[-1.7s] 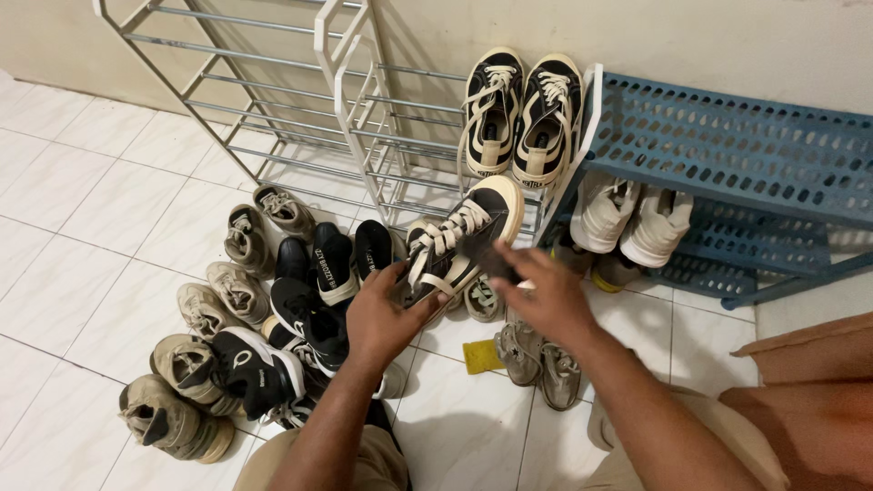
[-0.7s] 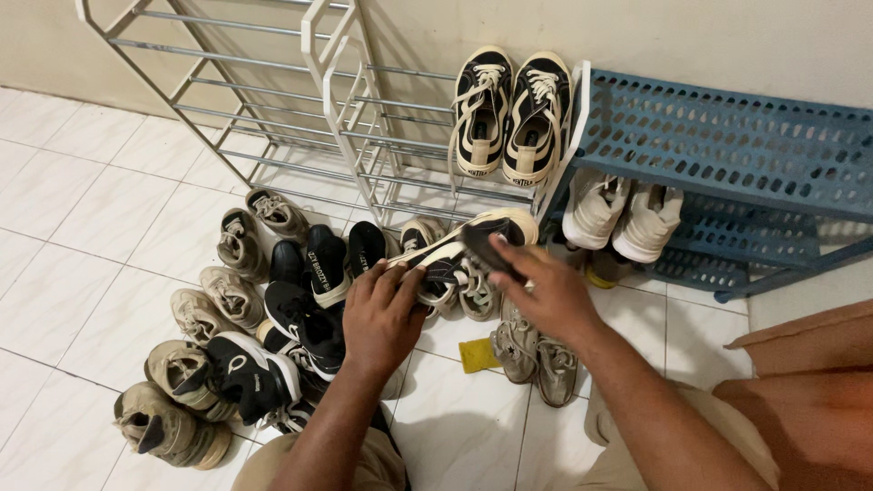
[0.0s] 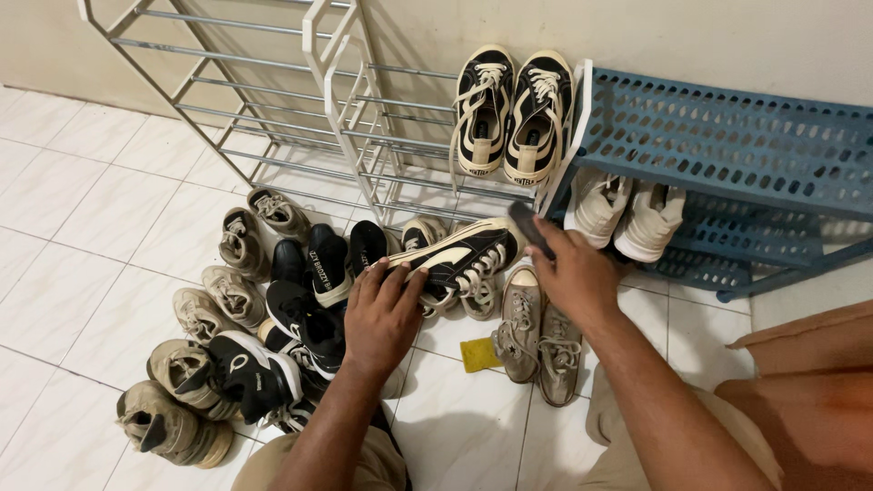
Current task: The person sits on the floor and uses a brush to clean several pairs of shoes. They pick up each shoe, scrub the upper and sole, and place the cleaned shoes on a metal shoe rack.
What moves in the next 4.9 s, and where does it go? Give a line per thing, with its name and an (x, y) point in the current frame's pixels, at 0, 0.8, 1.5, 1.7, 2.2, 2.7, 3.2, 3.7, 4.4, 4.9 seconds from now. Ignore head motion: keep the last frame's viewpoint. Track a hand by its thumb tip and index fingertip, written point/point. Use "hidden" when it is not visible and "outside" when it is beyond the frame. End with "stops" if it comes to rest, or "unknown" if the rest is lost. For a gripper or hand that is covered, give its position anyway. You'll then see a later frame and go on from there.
black and cream sneaker: (457, 259) (465, 256) (448, 245) (445, 242) (438, 250) (422, 249) (418, 244) (415, 211) (412, 130) (418, 88)
dark shoe brush: (532, 230) (538, 225) (483, 267) (499, 252) (474, 270) (482, 256) (478, 251) (452, 233) (445, 222) (452, 214)
left hand: (413, 297)/(422, 268) (425, 308)/(411, 268) (426, 299)/(393, 266) (425, 294)/(389, 266) (424, 294)/(391, 271) (415, 286)/(394, 275) (415, 285)/(404, 268) (423, 268)/(394, 243) (411, 201)/(380, 172) (427, 151)/(402, 125)
right hand: (529, 251)/(539, 216) (531, 246)/(546, 203) (481, 294)/(482, 242) (501, 276)/(508, 236) (479, 291)/(477, 250) (479, 278)/(483, 232) (471, 272)/(480, 233) (447, 256)/(457, 222) (439, 243)/(445, 214) (444, 233)/(455, 214)

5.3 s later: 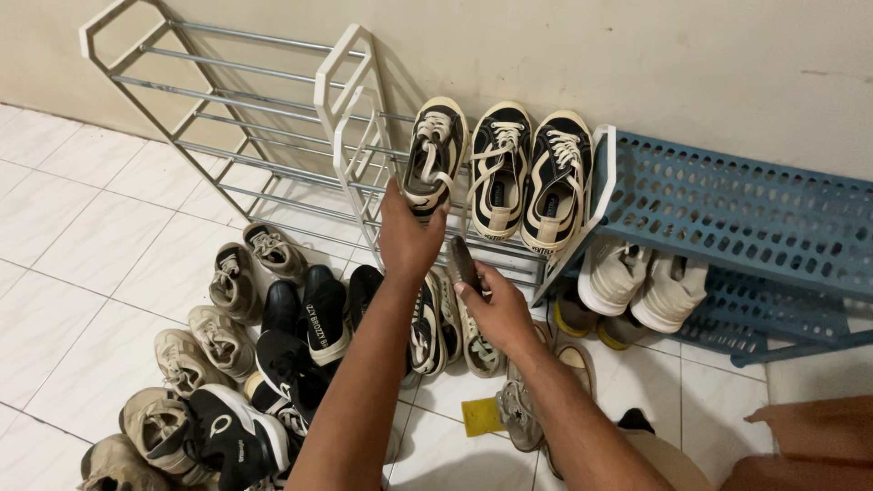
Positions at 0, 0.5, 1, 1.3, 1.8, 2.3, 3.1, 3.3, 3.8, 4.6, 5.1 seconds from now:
black and cream sneaker: (434, 155) (438, 159) (437, 182) stops
black and cream sneaker: (430, 327) (430, 327) (430, 327) (430, 327) (430, 327) (402, 308) (443, 334) (460, 358) (476, 350) (473, 343) (490, 355)
dark shoe brush: (464, 266) (470, 264) (477, 264) (485, 279) (507, 322) (534, 326) (505, 322) (494, 322) (496, 331) (544, 292) (530, 302)
left hand: (443, 205)/(389, 174) (437, 211)/(414, 180) (441, 227)/(389, 193) (412, 287)/(371, 258) (413, 342)/(385, 324) (414, 359)/(394, 345) (443, 314)/(415, 307) (435, 316)/(405, 334) (433, 342)/(411, 329) (439, 347)/(413, 340) (464, 377)/(444, 362)
right hand: (457, 286)/(472, 262) (462, 283)/(475, 260) (474, 289)/(487, 261) (487, 303)/(495, 265) (515, 348)/(519, 313) (539, 349)/(548, 312) (511, 346)/(515, 307) (494, 342)/(499, 304) (502, 361)/(498, 316) (544, 323)/(551, 279) (537, 325)/(542, 281)

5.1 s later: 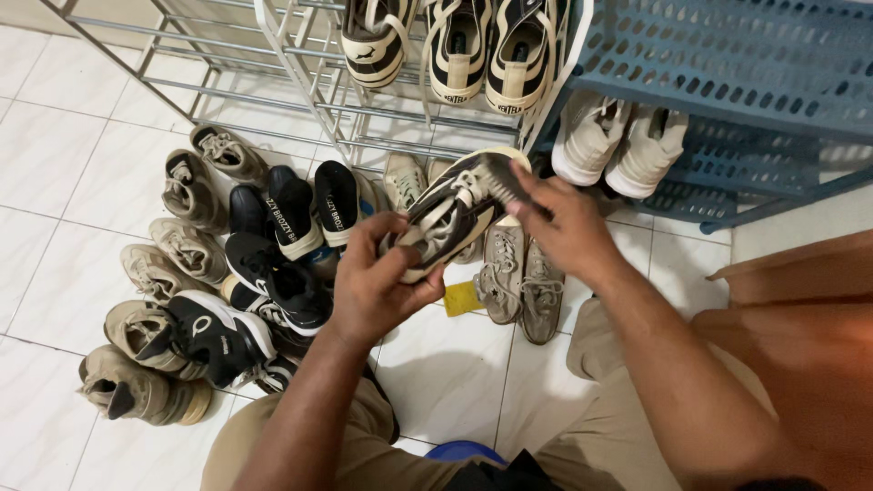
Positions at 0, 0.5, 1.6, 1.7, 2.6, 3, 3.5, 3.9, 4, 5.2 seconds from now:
black and cream sneaker: (453, 215) (467, 215) (485, 254) (483, 252) (483, 218) (491, 220) (508, 199) (494, 201) (462, 201) (459, 213)
dark shoe brush: (507, 187) (496, 190) (533, 197) (528, 205) (558, 190) (566, 183) (598, 177) (583, 173) (573, 171) (533, 167)
left hand: (440, 267)/(416, 253) (455, 282)/(438, 278) (471, 302)/(458, 300) (469, 297)/(456, 297) (467, 304)/(461, 302) (490, 308)/(504, 298) (458, 273)/(448, 218) (428, 264)/(446, 221) (415, 250)/(435, 220) (410, 252)/(440, 229)
right hand: (516, 211)/(519, 163) (508, 217)/(503, 171) (539, 219)/(537, 186) (531, 220)/(526, 188) (547, 178)/(520, 190) (522, 193)/(519, 192) (543, 177)/(547, 166) (533, 183)/(531, 181) (534, 176)/(539, 187) (530, 196)/(538, 142)

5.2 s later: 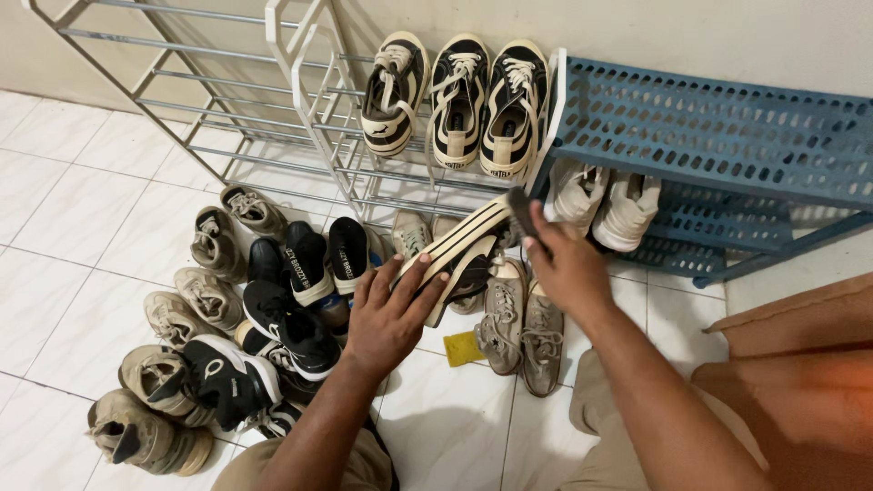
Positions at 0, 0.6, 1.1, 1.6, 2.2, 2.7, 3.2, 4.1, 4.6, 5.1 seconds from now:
black and cream sneaker: (457, 256) (459, 259) (457, 256) (457, 255) (467, 258) (433, 252) (432, 248) (420, 240) (407, 239) (401, 247)
dark shoe brush: (527, 221) (530, 220) (531, 216) (533, 215) (495, 239) (496, 238) (491, 238) (502, 218) (490, 217) (465, 226)
left hand: (414, 293)/(442, 273) (416, 294)/(443, 275) (427, 297)/(445, 279) (416, 292)/(439, 273) (430, 297)/(438, 270) (407, 274)/(399, 263) (400, 268)/(399, 267) (390, 256)/(383, 262) (377, 256)/(374, 256) (378, 269)/(364, 263)
right hand: (524, 246)/(530, 200) (528, 245)/(535, 204) (530, 241)/(535, 203) (529, 239)/(539, 202) (502, 261)/(500, 219) (495, 265)/(500, 228) (487, 265)/(495, 226) (495, 241)/(508, 206) (485, 240)/(496, 206) (467, 251)/(476, 211)

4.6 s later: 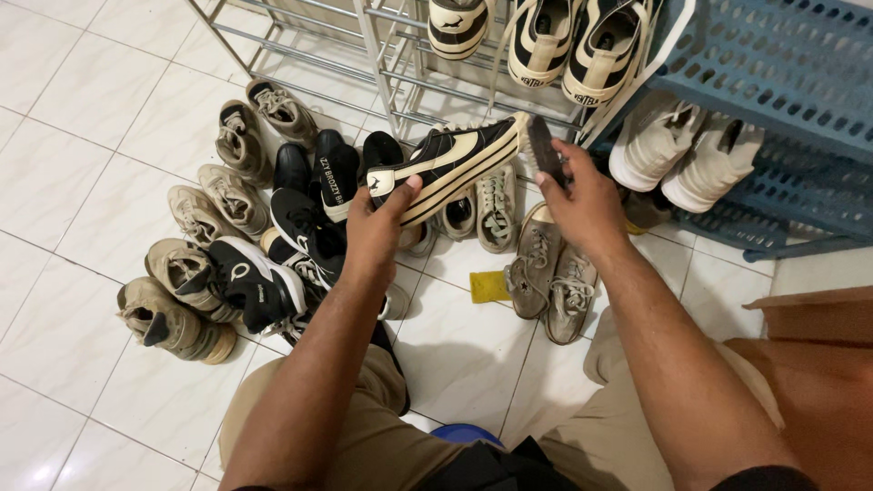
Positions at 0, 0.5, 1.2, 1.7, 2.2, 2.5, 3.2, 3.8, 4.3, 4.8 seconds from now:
black and cream sneaker: (447, 165) (439, 174) (444, 168) (437, 171) (401, 156) (382, 152) (425, 167) (450, 182) (483, 188) (495, 190)
dark shoe brush: (544, 151) (512, 158) (470, 210) (467, 198) (489, 184) (491, 176) (507, 157) (524, 178) (565, 177) (574, 183)
left hand: (413, 180)/(407, 181) (412, 195)/(395, 187) (426, 208)/(393, 172) (411, 202)/(385, 179) (377, 183)/(351, 170) (368, 181)/(336, 169) (392, 188)/(374, 181) (417, 194)/(403, 193) (453, 199)/(432, 189) (470, 199)/(451, 190)
right hand: (534, 178)/(552, 139) (511, 188)/(527, 143) (477, 231)/(480, 187) (474, 225)/(480, 171) (491, 212)/(501, 166) (491, 207)/(498, 161) (497, 186)/(520, 129) (519, 207)/(540, 154) (553, 204)/(581, 152) (563, 211)/(592, 162)

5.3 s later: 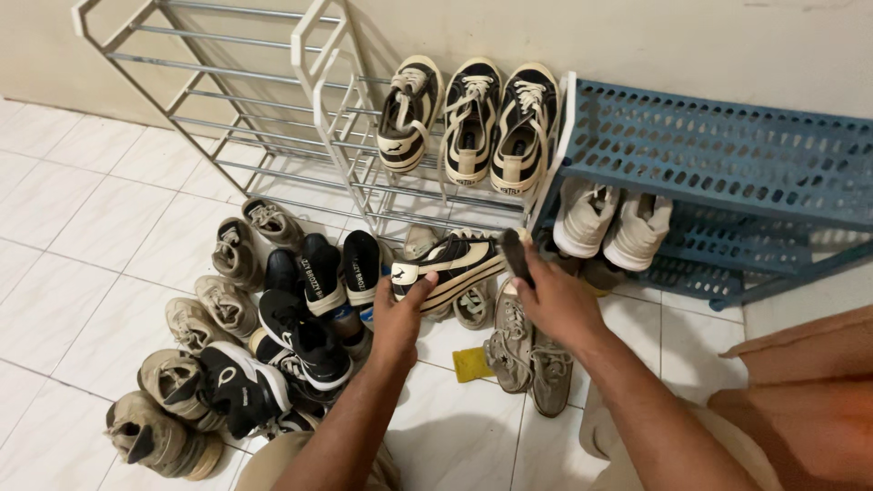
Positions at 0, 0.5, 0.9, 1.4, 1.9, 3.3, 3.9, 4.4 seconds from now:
dark shoe brush: (517, 258) (511, 257) (479, 282) (481, 278) (476, 282) (502, 259) (506, 256) (479, 275)
right hand: (516, 285)/(528, 241) (513, 285)/(527, 241) (487, 307)/(490, 256) (489, 303)/(494, 254) (480, 309)/(484, 260) (501, 285)/(516, 235) (502, 282)/(518, 234) (483, 302)/(489, 247)

